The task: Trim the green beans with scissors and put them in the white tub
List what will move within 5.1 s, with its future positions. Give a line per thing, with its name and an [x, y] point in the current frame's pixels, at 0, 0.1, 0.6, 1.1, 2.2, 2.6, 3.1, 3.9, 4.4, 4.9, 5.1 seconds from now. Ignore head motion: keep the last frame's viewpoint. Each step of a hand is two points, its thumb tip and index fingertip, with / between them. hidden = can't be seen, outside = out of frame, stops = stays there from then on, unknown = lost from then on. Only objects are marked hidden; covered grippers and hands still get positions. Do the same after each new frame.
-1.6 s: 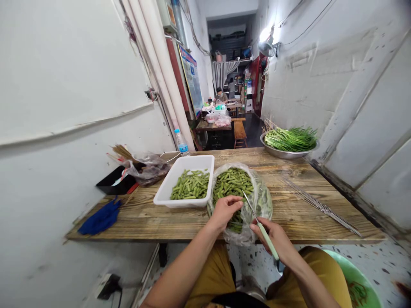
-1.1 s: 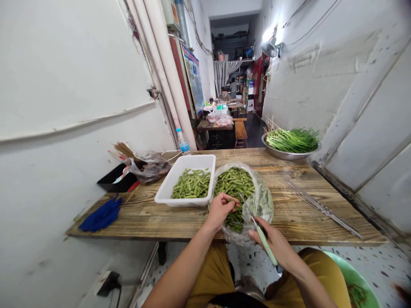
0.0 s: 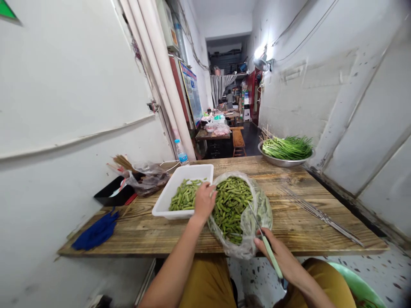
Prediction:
scissors with pale green handles: [265, 240] [265, 243] [262, 234] [258, 233] [251, 238] [255, 243] [265, 236] [257, 235] [254, 236] stops
green bean pod: hidden hidden hidden [238, 207] [232, 219] [198, 196] hidden hidden hidden hidden hidden
green bean pod: hidden hidden hidden hidden hidden hidden hidden [232, 206] [231, 210] [230, 210] [197, 195]
left hand: [214, 191]/[216, 186] [229, 194]/[231, 189] [237, 201]/[240, 198] [242, 208]/[240, 206] [238, 217]/[237, 226] [203, 198]/[202, 190] [238, 197]/[239, 195] [236, 206]/[228, 206] [238, 208]/[228, 209] [232, 206]/[225, 208] [205, 195]/[201, 190]
right hand: [256, 239]/[255, 235] [255, 241]/[255, 238] [255, 233]/[255, 237] [248, 233]/[253, 242] [245, 240]/[245, 238] [249, 248]/[249, 238] [256, 235]/[257, 240] [249, 236]/[248, 238] [245, 238]/[245, 241] [245, 235]/[247, 242] [245, 239]/[247, 241]

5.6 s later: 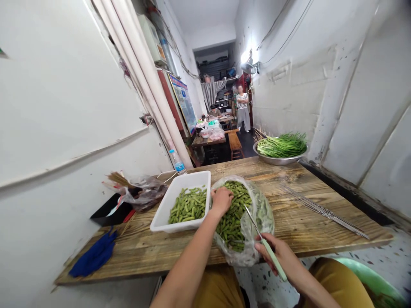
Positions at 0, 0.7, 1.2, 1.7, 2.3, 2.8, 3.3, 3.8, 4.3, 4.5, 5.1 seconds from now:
scissors with pale green handles: [262, 240] [259, 238] [252, 240] [256, 242] [254, 244] [259, 243] [260, 243] [259, 240] [257, 240] [257, 243] [254, 244]
green bean pod: hidden [234, 213] [228, 211] [233, 221] [230, 226] [195, 202] hidden hidden hidden hidden hidden
left hand: [232, 196]/[234, 197] [235, 211]/[237, 216] [236, 215]/[232, 214] [238, 222]/[241, 219] [237, 227]/[237, 235] [201, 204]/[197, 197] [232, 213]/[233, 211] [233, 217]/[234, 216] [234, 220]/[232, 219] [230, 215]/[224, 216] [234, 220]/[227, 224]
right hand: [254, 243]/[255, 243] [250, 240]/[251, 231] [243, 242]/[248, 248] [248, 247]/[247, 238] [248, 247]/[248, 240] [252, 248]/[253, 236] [253, 247]/[254, 242] [251, 244]/[252, 241] [250, 244]/[251, 245] [249, 246]/[248, 244] [244, 247]/[249, 253]

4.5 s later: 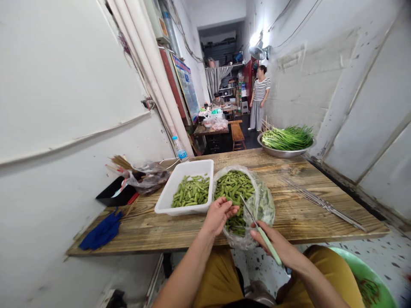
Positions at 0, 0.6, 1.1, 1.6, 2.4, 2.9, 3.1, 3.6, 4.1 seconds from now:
green bean pod: hidden hidden hidden [243, 203] [234, 205] [236, 213] [235, 214] hidden hidden
left hand: [234, 202]/[227, 203] [238, 207]/[230, 210] [232, 191]/[233, 187] [244, 204]/[245, 203] [236, 205]/[238, 208] [241, 211]/[239, 221] [241, 214]/[241, 224] [227, 192]/[231, 188] [241, 202]/[240, 209]
right hand: [252, 231]/[250, 230] [247, 231]/[251, 237] [255, 229]/[252, 231] [255, 228]/[255, 227] [250, 233]/[249, 221] [249, 235]/[247, 227] [249, 234]/[248, 231] [254, 230]/[253, 222] [256, 228]/[255, 220]

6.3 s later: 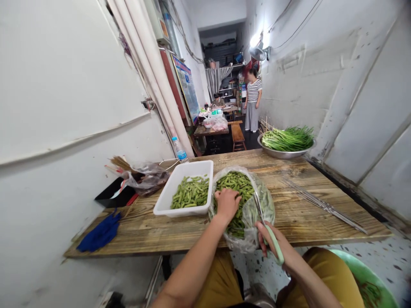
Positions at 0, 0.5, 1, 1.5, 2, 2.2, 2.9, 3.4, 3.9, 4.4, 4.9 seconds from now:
scissors with pale green handles: [266, 227] [257, 230] [258, 233] [257, 232] [256, 230] [255, 231] [254, 232] [259, 229] [261, 225] [257, 222] [255, 225]
green bean pod: hidden [237, 203] [236, 207] [236, 208] [229, 206] [234, 211] [233, 216] hidden hidden hidden hidden
green bean pod: hidden hidden hidden hidden hidden hidden hidden hidden [231, 193] [237, 202] [236, 209]
left hand: [241, 198]/[242, 197] [239, 205]/[240, 205] [239, 210]/[238, 210] [240, 211]/[239, 210] [235, 207]/[234, 208] [239, 212]/[239, 215] [238, 213]/[235, 224] [204, 190]/[199, 182] [231, 193]/[232, 191] [241, 205]/[241, 203] [241, 211]/[243, 212]
right hand: [257, 224]/[257, 233] [251, 230]/[250, 222] [251, 235]/[250, 223] [250, 235]/[251, 225] [250, 233]/[250, 223] [249, 236]/[250, 222] [248, 236]/[249, 223] [252, 233]/[253, 222] [254, 227]/[255, 216] [253, 226]/[252, 215] [251, 231]/[253, 213]

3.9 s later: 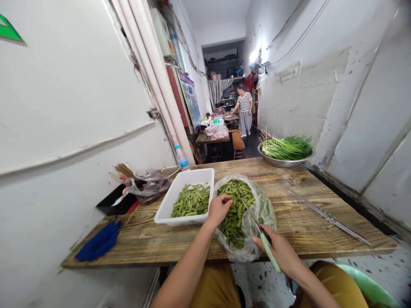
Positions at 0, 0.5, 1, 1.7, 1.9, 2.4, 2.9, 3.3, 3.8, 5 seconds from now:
green bean pod: [231, 201] [237, 210] [236, 218] [229, 210] [232, 214] hidden hidden hidden hidden hidden
green bean pod: hidden hidden hidden hidden hidden hidden [236, 204] [239, 213] stops
left hand: [232, 201]/[232, 199] [242, 214]/[242, 212] [241, 219]/[243, 221] [234, 209]/[228, 210] [236, 213]/[229, 215] [213, 199]/[212, 193] [237, 204]/[237, 203] [242, 214]/[244, 219] [242, 217]/[241, 224] [240, 215]/[239, 213]
right hand: [255, 237]/[256, 225] [254, 235]/[252, 224] [251, 240]/[254, 222] [247, 237]/[247, 234] [245, 236]/[246, 237] [252, 236]/[251, 235] [254, 236]/[253, 233] [249, 237]/[249, 225] [249, 239]/[249, 237] [251, 237]/[251, 226]

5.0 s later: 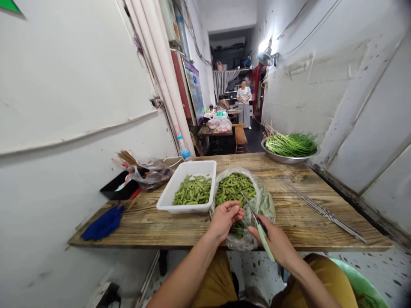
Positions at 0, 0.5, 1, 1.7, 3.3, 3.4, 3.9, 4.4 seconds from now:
scissors with pale green handles: [259, 227] [254, 232] [260, 231] [265, 233] [252, 227] [251, 227] [253, 230] [252, 230]
green bean pod: [240, 208] [236, 212] [201, 194] hidden hidden hidden hidden hidden
left hand: [242, 207]/[240, 205] [241, 209]/[237, 208] [209, 193]/[207, 187] [241, 204]/[239, 203] [234, 201]/[229, 204] [234, 202]/[228, 205] [236, 202]/[230, 206] [236, 203]/[230, 208]
right hand: [251, 228]/[252, 218] [246, 233]/[246, 226] [252, 230]/[252, 225] [258, 233]/[257, 231] [243, 229]/[242, 226] [243, 231]/[242, 226] [244, 227]/[241, 231] [241, 232]/[245, 237]

